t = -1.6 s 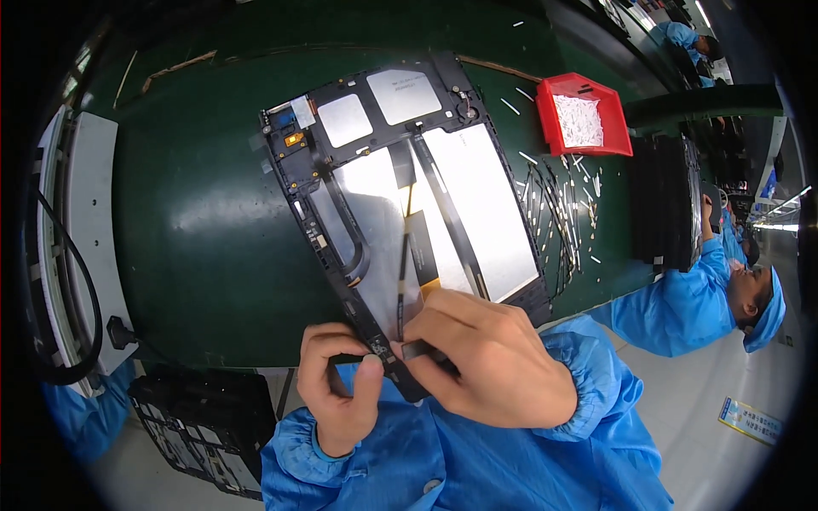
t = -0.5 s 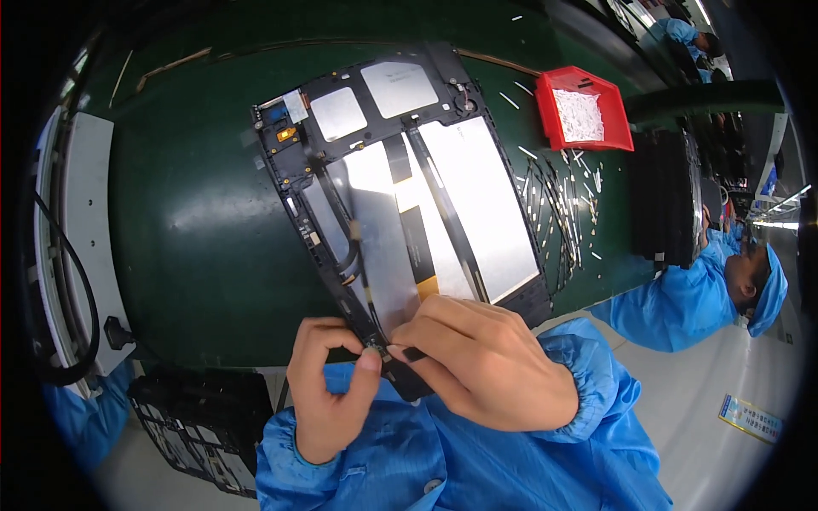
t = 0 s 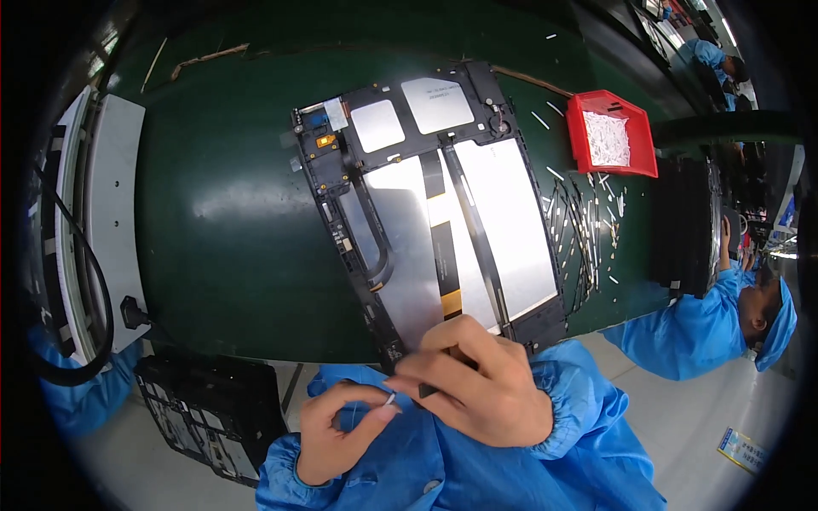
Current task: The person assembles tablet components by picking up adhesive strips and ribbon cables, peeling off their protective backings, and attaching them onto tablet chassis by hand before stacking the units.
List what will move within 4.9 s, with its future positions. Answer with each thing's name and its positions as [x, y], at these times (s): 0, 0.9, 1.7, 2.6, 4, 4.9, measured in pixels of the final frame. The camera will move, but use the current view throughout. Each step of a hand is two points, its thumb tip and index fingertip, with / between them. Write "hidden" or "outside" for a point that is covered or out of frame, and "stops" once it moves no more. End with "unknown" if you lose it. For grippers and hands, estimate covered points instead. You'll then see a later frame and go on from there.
black tablet chassis with silver panels: [428, 220] [428, 220] [428, 220] [428, 220] [428, 220] [697, 130]
thin black ribbon cable: hidden hidden [349, 350] [413, 295] [412, 253] hidden
black plastic pry tool: [428, 387] [653, 169] hidden hidden hidden hidden
left hand: [392, 413]/[385, 396] [391, 366]/[372, 362] [395, 328]/[390, 312] [410, 283]/[417, 273] [417, 288]/[409, 206] [392, 422]/[398, 238]
right hand: [403, 390]/[414, 362] [640, 157]/[644, 140] [448, 374]/[430, 350] [450, 373]/[428, 359] [424, 416]/[420, 342] [750, 221]/[724, 171]

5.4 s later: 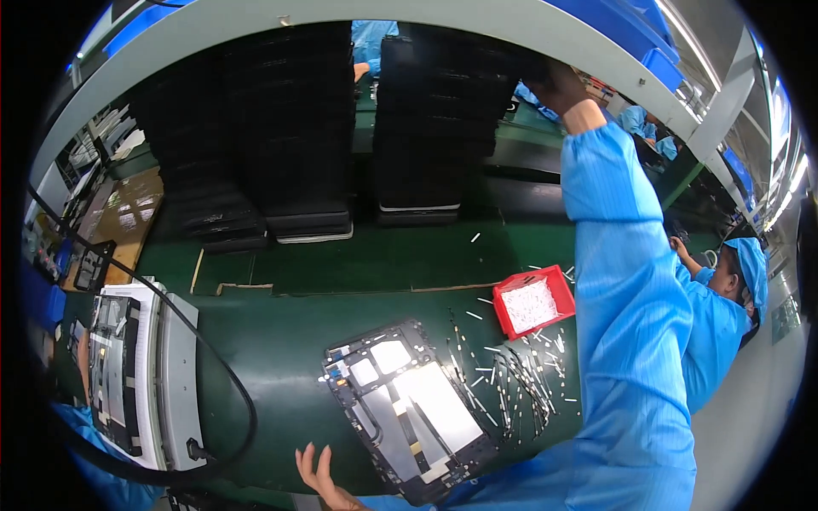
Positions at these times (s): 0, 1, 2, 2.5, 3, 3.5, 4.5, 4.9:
thin black ribbon cable: hidden hidden [481, 464] [483, 508] [431, 442] [407, 429] [375, 435] [380, 435]
black plastic pry tool: hidden [513, 384] [526, 456] [475, 472] [427, 483] [419, 473] [415, 479] [417, 480]
left hand: outside/[326, 447] [333, 493]/[347, 453] [483, 486]/[494, 495] outside outside/[391, 500] outside/[401, 493] [397, 484]/[378, 479] [388, 495]/[380, 486]
right hand: [529, 45]/[526, 48] [508, 388]/[515, 383] [495, 466]/[491, 455] outside [421, 486]/[420, 479] [415, 475]/[413, 466] [413, 483]/[407, 472] [416, 485]/[406, 472]

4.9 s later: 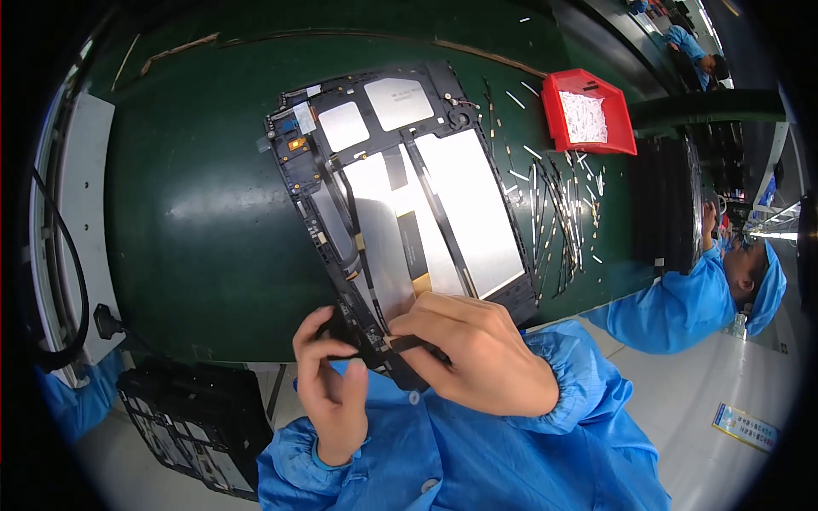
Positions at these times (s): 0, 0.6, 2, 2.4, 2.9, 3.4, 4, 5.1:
thin black ribbon cable: [362, 255] [363, 255] hidden hidden hidden hidden [328, 331] [387, 275]
black plastic pry tool: [415, 345] [420, 346] [403, 344] [410, 358] [419, 375] [654, 164] hidden hidden
white backing strip: hidden hidden hidden [372, 389] [371, 422] hidden hidden hidden
left hand: [364, 364]/[351, 347] [364, 431]/[373, 347] [370, 347]/[356, 332] [354, 378]/[349, 369] [359, 381]/[353, 364] [387, 368]/[369, 359] [373, 307]/[368, 299] [384, 262]/[385, 254]
right hand: [412, 353]/[400, 329] [412, 347]/[401, 329] [405, 351]/[393, 332] [383, 359]/[387, 338] [419, 369]/[382, 350] [634, 143]/[635, 128] [430, 356]/[417, 331] [429, 358]/[405, 339]

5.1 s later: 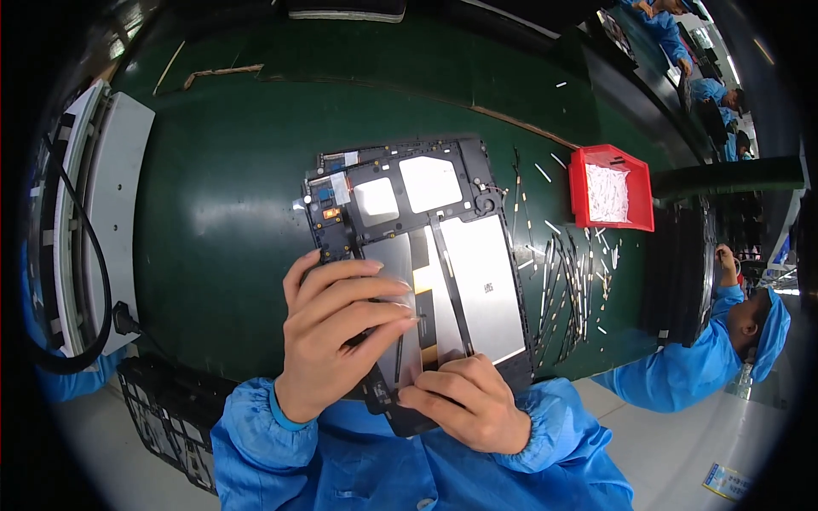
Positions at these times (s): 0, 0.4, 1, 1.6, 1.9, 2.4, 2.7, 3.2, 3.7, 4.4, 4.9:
thin black ribbon cable: [400, 335] [400, 331] [400, 306] [399, 325] [399, 323] [394, 307] [401, 306] [399, 305] [400, 299] [397, 306] [397, 323]
black plastic pry tool: hidden hidden hidden hidden hidden hidden hidden hidden hidden [529, 335] [471, 301]
left hand: [398, 323]/[400, 318] [401, 320]/[396, 316] [404, 316]/[393, 271] [405, 308]/[403, 294] [406, 309]/[403, 300] [376, 444]/[363, 322] [396, 446]/[387, 344] [391, 325]/[390, 275] [395, 316]/[372, 234] [395, 434]/[385, 371] [383, 425]/[385, 360]
right hand: [427, 410]/[408, 393] [425, 413]/[408, 390] [415, 409]/[410, 395] [416, 411]/[408, 393] [414, 411]/[408, 393] [419, 414]/[406, 397] [424, 413]/[409, 396] [419, 410]/[412, 393] [407, 425]/[411, 365] [516, 368]/[445, 294] [407, 327]/[403, 306]

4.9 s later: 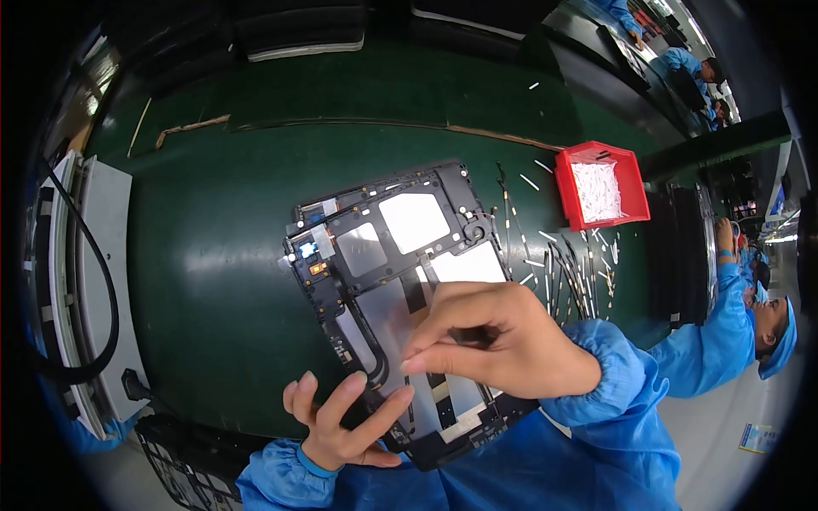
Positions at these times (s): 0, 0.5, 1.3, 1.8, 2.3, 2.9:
black tablet chassis with silver panels: [406, 313] [406, 313] [406, 313] [406, 313] [406, 313] [429, 323]
thin black ribbon cable: [405, 364] [410, 353] [400, 349] [405, 350] [402, 343] [404, 340]
black plastic pry tool: [476, 337] [463, 326] [421, 333] [430, 328] [450, 449] [576, 359]
left hand: [407, 461]/[399, 398] [401, 448]/[399, 395] [415, 462]/[395, 388] [421, 422]/[394, 365] [387, 356]/[395, 317] [396, 408]/[340, 356]
right hand: [414, 372]/[408, 352] [423, 343]/[412, 326] [426, 328]/[406, 314] [418, 326]/[407, 301] [433, 447]/[420, 403] [541, 348]/[557, 309]

